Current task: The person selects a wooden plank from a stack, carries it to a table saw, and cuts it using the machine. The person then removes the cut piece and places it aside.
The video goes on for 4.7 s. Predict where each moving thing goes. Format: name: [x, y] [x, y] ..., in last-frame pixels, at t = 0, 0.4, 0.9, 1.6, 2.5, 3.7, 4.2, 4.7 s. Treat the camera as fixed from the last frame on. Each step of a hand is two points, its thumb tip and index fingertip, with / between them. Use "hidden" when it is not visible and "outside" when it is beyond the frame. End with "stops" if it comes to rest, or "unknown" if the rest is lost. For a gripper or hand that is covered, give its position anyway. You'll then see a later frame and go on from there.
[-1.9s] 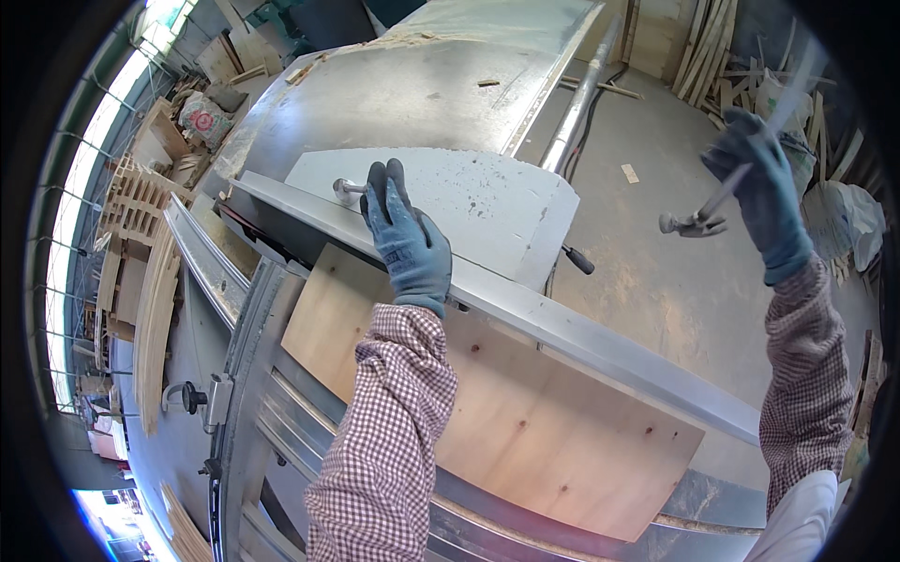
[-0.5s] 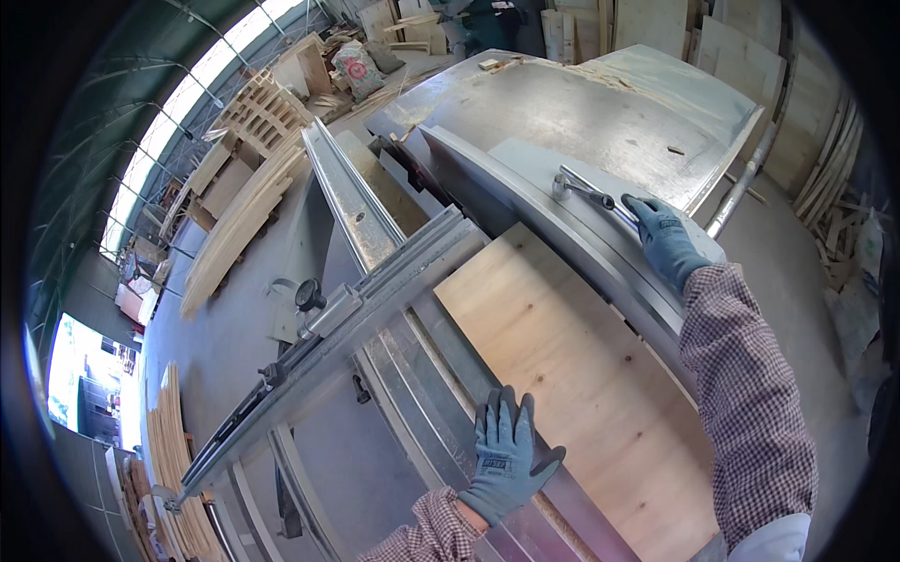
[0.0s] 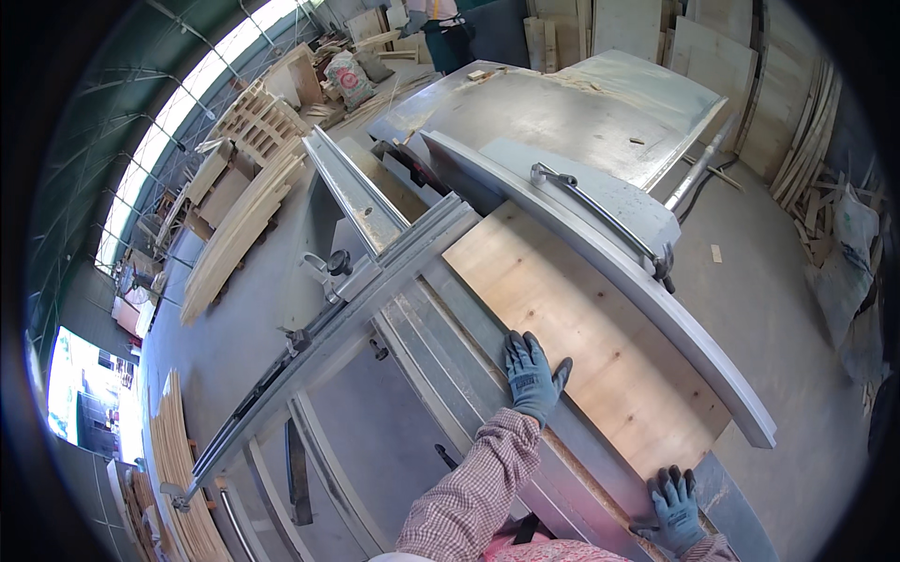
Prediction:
long knotty plywood board: [591, 337] [591, 339] [596, 332] [594, 329] [599, 336] [599, 338] [602, 361] [623, 488]
metal sliding saw table with frame: [485, 400] [483, 400] [490, 397] [514, 396] [529, 372] [543, 383] [551, 380] [602, 409]
left hand: [568, 362]/[528, 333] [556, 355]/[528, 327] [553, 350]/[528, 323] [485, 528]/[448, 503] [474, 521]/[444, 502] [471, 520]/[437, 502] stops
right hand: [643, 516]/[652, 483] [646, 484]/[643, 469] [633, 471]/[637, 449] [642, 449]/[644, 424] [645, 430]/[639, 411] [642, 430]/[636, 409] [648, 458]/[643, 439] outside

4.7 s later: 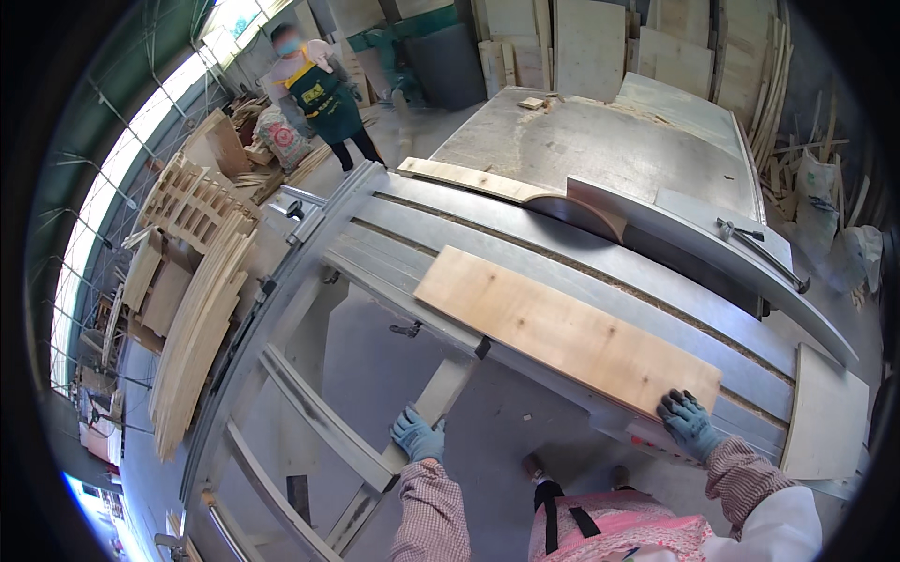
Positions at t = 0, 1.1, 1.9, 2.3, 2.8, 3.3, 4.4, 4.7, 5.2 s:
long knotty plywood board: [570, 332] [572, 340] [572, 280] [563, 235] [542, 222] [505, 205] [489, 206] [500, 205] [500, 206]
metal sliding saw table with frame: [534, 302] [499, 289] [455, 286] [458, 282] [449, 272] [428, 279] [415, 275] [437, 276] [448, 274]
left hand: [444, 420]/[405, 406] [441, 435]/[407, 412] [555, 313]/[525, 289] [556, 267]/[525, 252] [532, 245]/[499, 237] [487, 226]/[458, 222] [465, 226]/[443, 221] [442, 408]/[405, 391] [455, 437]/[415, 425]
right hand: [669, 425]/[662, 409] [678, 435]/[675, 413] [688, 354]/[682, 334] [673, 316]/[668, 293] [637, 295]/[631, 274] [587, 271]/[578, 250] [568, 261]/[563, 252] [572, 258]/[568, 250] [579, 255]/[573, 246]

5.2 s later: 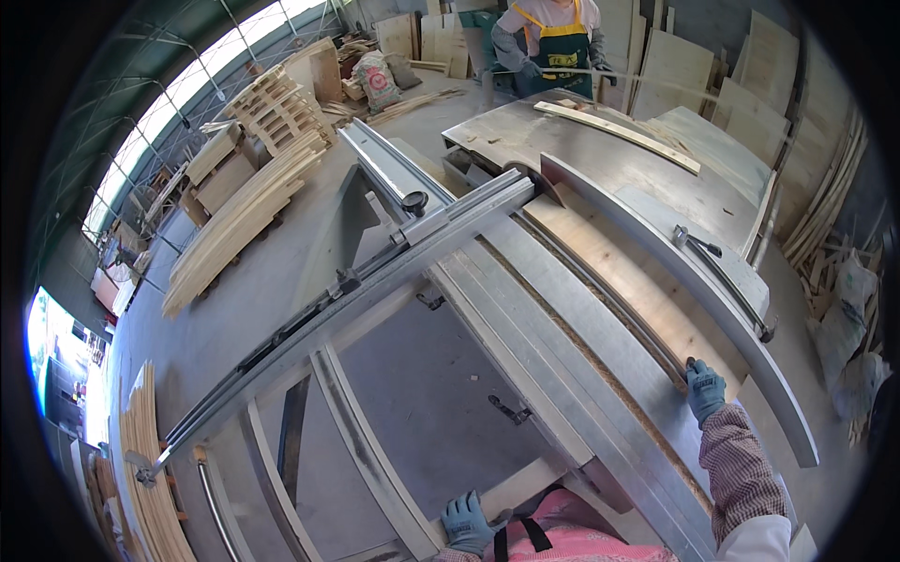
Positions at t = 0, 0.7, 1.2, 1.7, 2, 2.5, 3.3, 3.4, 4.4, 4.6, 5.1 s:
long knotty plywood board: [640, 288] [640, 282] [643, 279] [641, 283] [639, 285] [644, 297] [628, 289] [628, 290] [627, 291] [626, 300] [627, 414]
metal sliding saw table with frame: [562, 344] [567, 342] [574, 344] [585, 343] [582, 347] [589, 351] [589, 353] [589, 353] [584, 350] [581, 350] [607, 381]
left hand: [508, 516]/[472, 491] [502, 510]/[470, 485] [496, 506]/[465, 482] [496, 504]/[462, 481] [491, 503]/[459, 480] [484, 499]/[454, 474] [483, 494]/[453, 472] [483, 494]/[453, 472] [493, 495]/[465, 470] [490, 495]/[461, 472] [486, 489]/[458, 463]
right hand: [693, 379]/[690, 366] [689, 368]/[687, 359] [684, 360]/[684, 354] [681, 360]/[683, 357] [678, 363]/[680, 360] [683, 373]/[685, 370] [667, 357]/[670, 355] [666, 357]/[669, 355] [701, 395]/[701, 399] [686, 403]/[684, 406] [668, 523]/[667, 516]

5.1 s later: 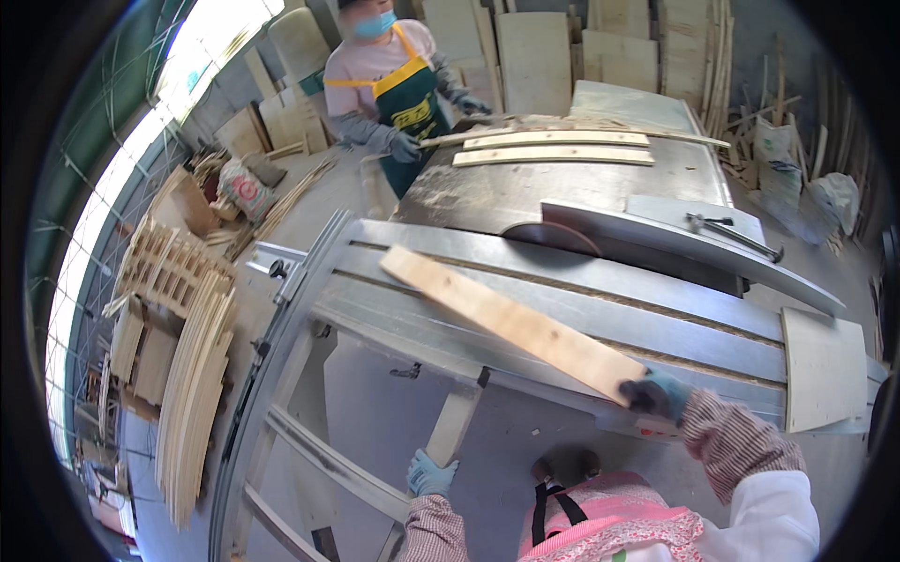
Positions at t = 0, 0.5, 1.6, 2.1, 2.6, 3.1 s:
long knotty plywood board: [517, 323] [657, 337] [517, 144] stops
metal sliding saw table with frame: [499, 316] [515, 310] [497, 319] [550, 328] [539, 327] [564, 328]
left hand: [459, 461]/[423, 453] [459, 460]/[421, 454] [466, 480]/[419, 467] [459, 475]/[420, 464] [448, 469]/[417, 460] [484, 479]/[445, 463]
right hand: [623, 382]/[623, 379] [805, 359]/[789, 365] [678, 132]/[668, 131] [801, 400]/[813, 402] [814, 409]/[808, 430] [793, 432]/[780, 442]

